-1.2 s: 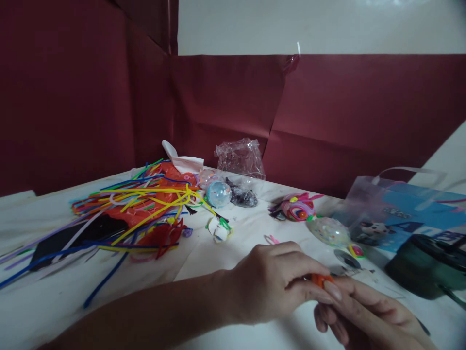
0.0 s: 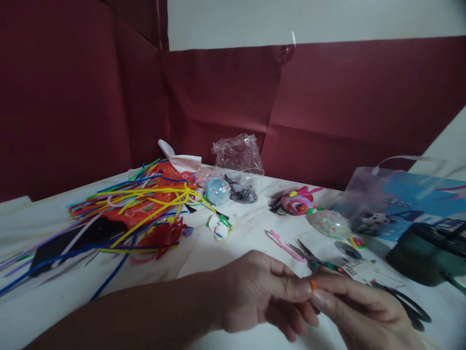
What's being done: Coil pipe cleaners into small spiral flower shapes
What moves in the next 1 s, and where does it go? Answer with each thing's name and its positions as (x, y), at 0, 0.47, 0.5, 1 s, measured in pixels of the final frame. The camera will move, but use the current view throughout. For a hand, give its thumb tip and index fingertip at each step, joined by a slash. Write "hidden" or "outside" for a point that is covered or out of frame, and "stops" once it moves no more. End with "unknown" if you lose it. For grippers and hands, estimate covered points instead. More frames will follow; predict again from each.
orange pipe cleaner: (312, 285) (287, 275) (286, 274) (287, 281)
left hand: (320, 287)/(313, 304) (295, 284)/(301, 294) (293, 283)/(298, 291) (289, 288)/(288, 292)

